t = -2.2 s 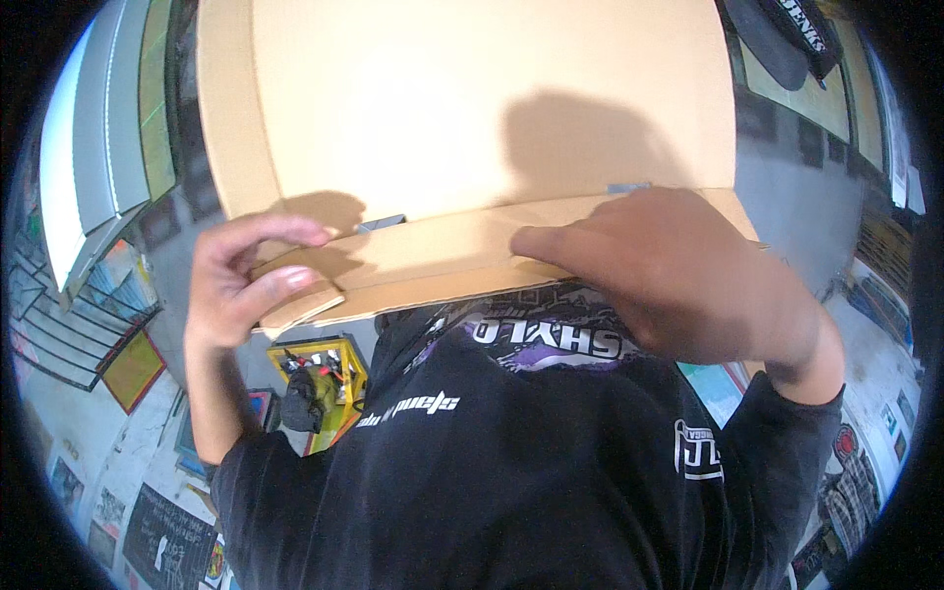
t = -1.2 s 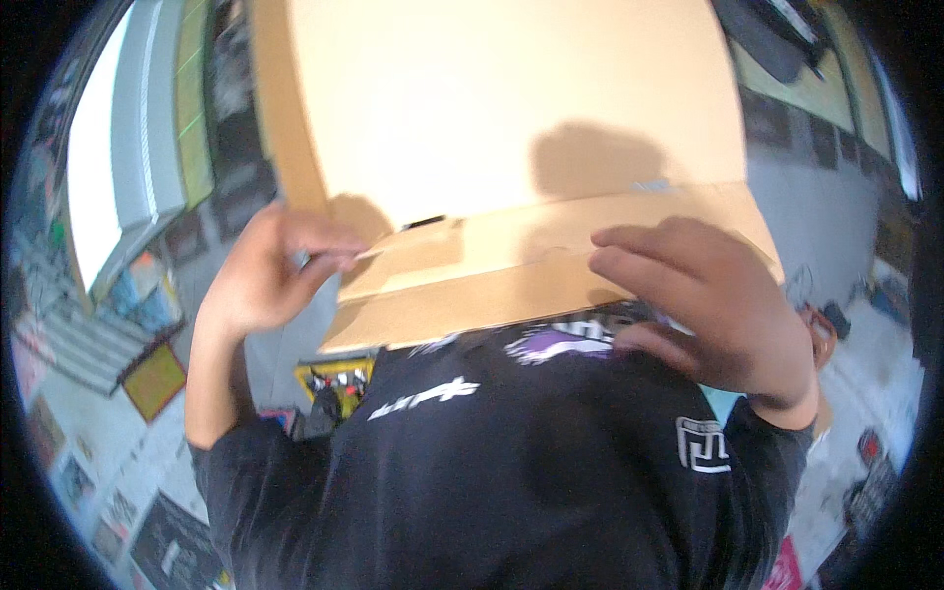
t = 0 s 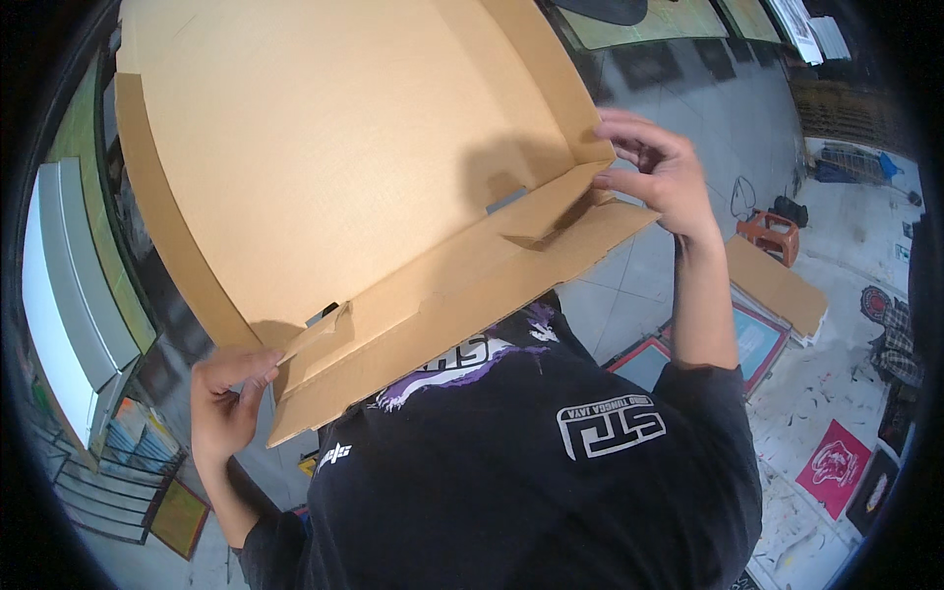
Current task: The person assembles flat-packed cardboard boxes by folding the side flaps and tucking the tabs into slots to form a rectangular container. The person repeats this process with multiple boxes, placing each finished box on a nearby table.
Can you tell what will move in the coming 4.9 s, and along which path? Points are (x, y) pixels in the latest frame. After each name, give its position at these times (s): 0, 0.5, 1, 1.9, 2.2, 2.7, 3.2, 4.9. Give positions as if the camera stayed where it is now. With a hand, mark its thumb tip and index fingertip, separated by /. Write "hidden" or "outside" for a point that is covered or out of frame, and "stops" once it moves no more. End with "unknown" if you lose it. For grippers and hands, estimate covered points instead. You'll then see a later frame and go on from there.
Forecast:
white and brown cardboard pizza box: (361, 162) (367, 166) (343, 184) (346, 174) (339, 168) (355, 175) (346, 182) (350, 182)
left hand: (263, 372)/(273, 362) (269, 378)/(275, 363) (256, 431)/(267, 347) (233, 344)/(210, 337) (215, 338)/(187, 343) (254, 361)/(215, 334) (298, 368)/(226, 408) (320, 356)/(189, 355)
right hand: (601, 180)/(594, 134) (589, 178)/(622, 152) (624, 192)/(628, 163) (614, 132)/(597, 110) (606, 125)/(587, 101) (590, 139)/(594, 96) (586, 192)/(666, 123) (534, 216)/(546, 135)

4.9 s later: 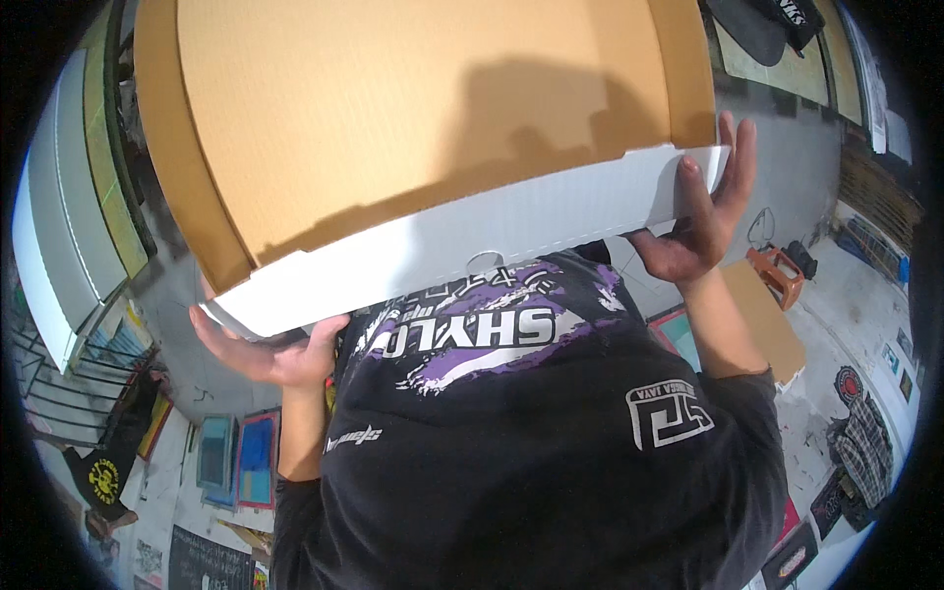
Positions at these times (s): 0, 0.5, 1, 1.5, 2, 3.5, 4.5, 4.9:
white and brown cardboard pizza box: (428, 111) (429, 112) (444, 115) (428, 138) (439, 128) (436, 123) (409, 0) outside
left hand: (347, 311)/(185, 298) (335, 278)/(293, 244) (351, 299)/(343, 249) (337, 310)/(343, 232) (339, 297)/(349, 230) (269, 310)/(191, 276) (242, 320)/(232, 219) (205, 28)/(189, 2)
right hand: (627, 218)/(683, 152) (630, 200)/(648, 142) (668, 218)/(658, 178) (534, 267)/(494, 231) (572, 306)/(555, 280) (704, 208)/(762, 149) (694, 179)/(696, 116) (671, 23)/outside

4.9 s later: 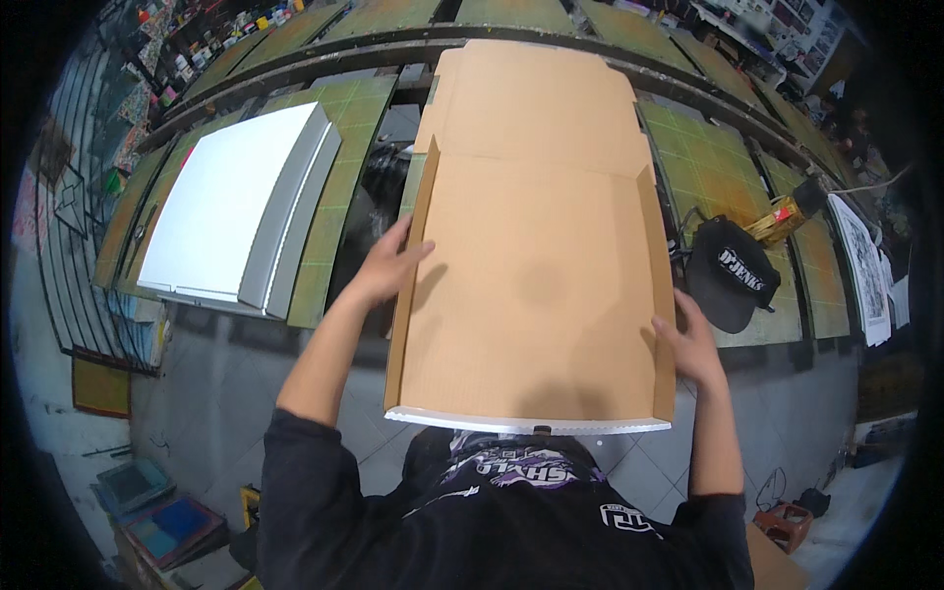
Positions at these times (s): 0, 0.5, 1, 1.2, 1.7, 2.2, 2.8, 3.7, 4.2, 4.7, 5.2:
white and brown cardboard pizza box: (531, 251) (536, 260) (530, 266) (531, 270) (525, 254) (533, 218) (544, 214) (544, 227) (538, 236) (535, 230) (530, 240)
left hand: (432, 245)/(423, 213) (431, 166)/(437, 158) (429, 179)/(450, 176) (439, 175)/(452, 174) (422, 143)/(405, 143) (427, 73)/(424, 63) (452, 39)/(433, 15) (449, 70)/(435, 66) (361, 63)/(393, 56) (396, 55)/(394, 37) (411, 91)/(412, 79)
right hand: (657, 321)/(667, 289) (644, 199)/(641, 181) (643, 209)/(631, 197) (640, 203)/(632, 194) (630, 164)/(640, 165) (664, 136)/(670, 126) (700, 106)/(705, 89) (696, 127)/(703, 120) (708, 130)/(706, 127) (728, 129)/(723, 120) (705, 122)/(693, 125)

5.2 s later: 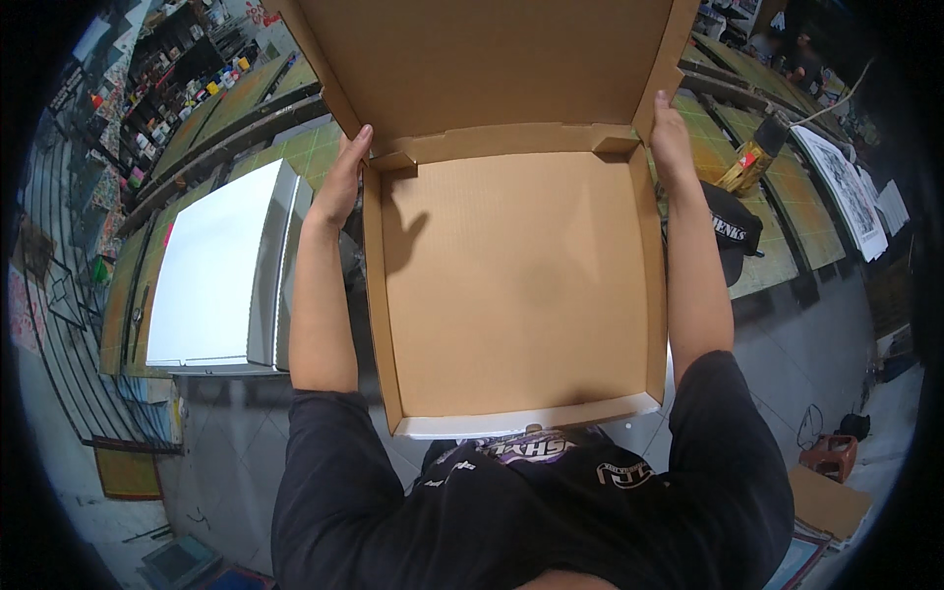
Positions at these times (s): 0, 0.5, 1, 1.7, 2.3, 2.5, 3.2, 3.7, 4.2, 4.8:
white and brown cardboard pizza box: (510, 243) (500, 252) (506, 260) (508, 257) (497, 261) (507, 262) (508, 262) (506, 239) (513, 227) (517, 227)
left hand: (367, 128)/(365, 116) (364, 139)/(369, 135) (374, 149)/(378, 146) (374, 149)/(377, 146) (374, 150)/(373, 145) (375, 149)/(374, 143) (367, 155)/(365, 149) (392, 128)/(390, 124) (356, 128)/(386, 114) (389, 169)/(400, 165)
right hand: (650, 90)/(641, 96) (584, 118)/(611, 97) (419, 198)/(414, 175) (430, 191)/(430, 184) (484, 165)/(488, 148) (584, 162)/(579, 147) (579, 142)/(587, 114) (605, 120)/(608, 109) (646, 96)/(610, 88) (650, 154)/(633, 149)

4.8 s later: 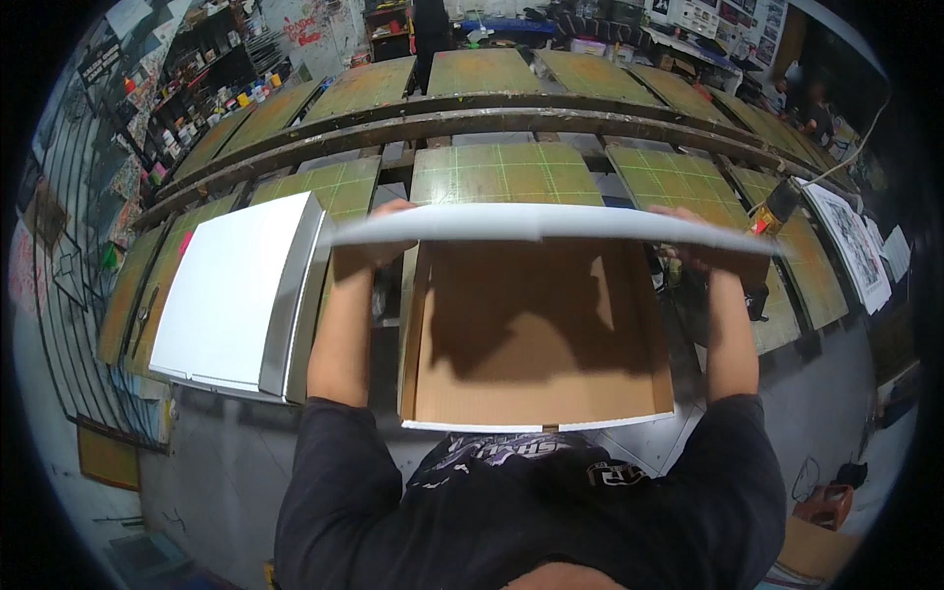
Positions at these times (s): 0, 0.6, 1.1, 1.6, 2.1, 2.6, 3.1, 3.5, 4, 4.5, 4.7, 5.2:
white and brown cardboard pizza box: (534, 288) (528, 335) (537, 322) (544, 336) (542, 356) (541, 354) (540, 363) (541, 360) (542, 351) (550, 354) (552, 348) (544, 350)
left hand: (415, 219)/(425, 215) (404, 318)/(401, 309) (369, 374)/(385, 360) (403, 376)/(403, 359) (397, 400)/(401, 374) (415, 413)/(386, 376) (456, 450)/(405, 381) (500, 431)/(506, 390) (494, 414)/(503, 379) (499, 382)/(512, 359) (506, 414)/(495, 356) (424, 428)/(398, 339)
right hand: (666, 221)/(650, 215) (646, 274)/(635, 279) (665, 331)/(650, 303) (666, 340)/(660, 310) (664, 361)/(670, 317) (646, 378)/(666, 325) (638, 432)/(651, 350) (603, 431)/(587, 387) (595, 412)/(581, 379) (597, 378)/(592, 356) (616, 393)/(631, 341) (665, 398)/(675, 327)

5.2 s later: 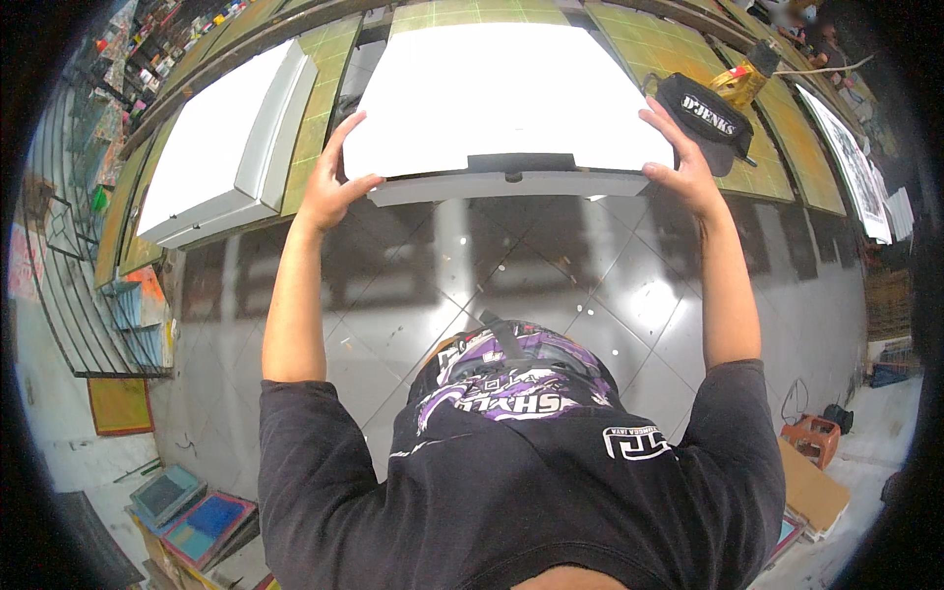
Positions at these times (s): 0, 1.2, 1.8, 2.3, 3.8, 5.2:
white and brown cardboard pizza box: (501, 103) (501, 105) (502, 100) (498, 106) (497, 107) (228, 132)
left hand: (385, 188)/(363, 109) (395, 184)/(359, 139) (396, 175)/(358, 136) (462, 191)/(445, 147) (364, 173)/(360, 168) (133, 208)/(141, 205)
right hand: (640, 177)/(642, 111) (605, 178)/(631, 134) (605, 174)/(630, 136) (569, 189)/(585, 141) (618, 175)/(636, 158) (271, 139)/(299, 118)

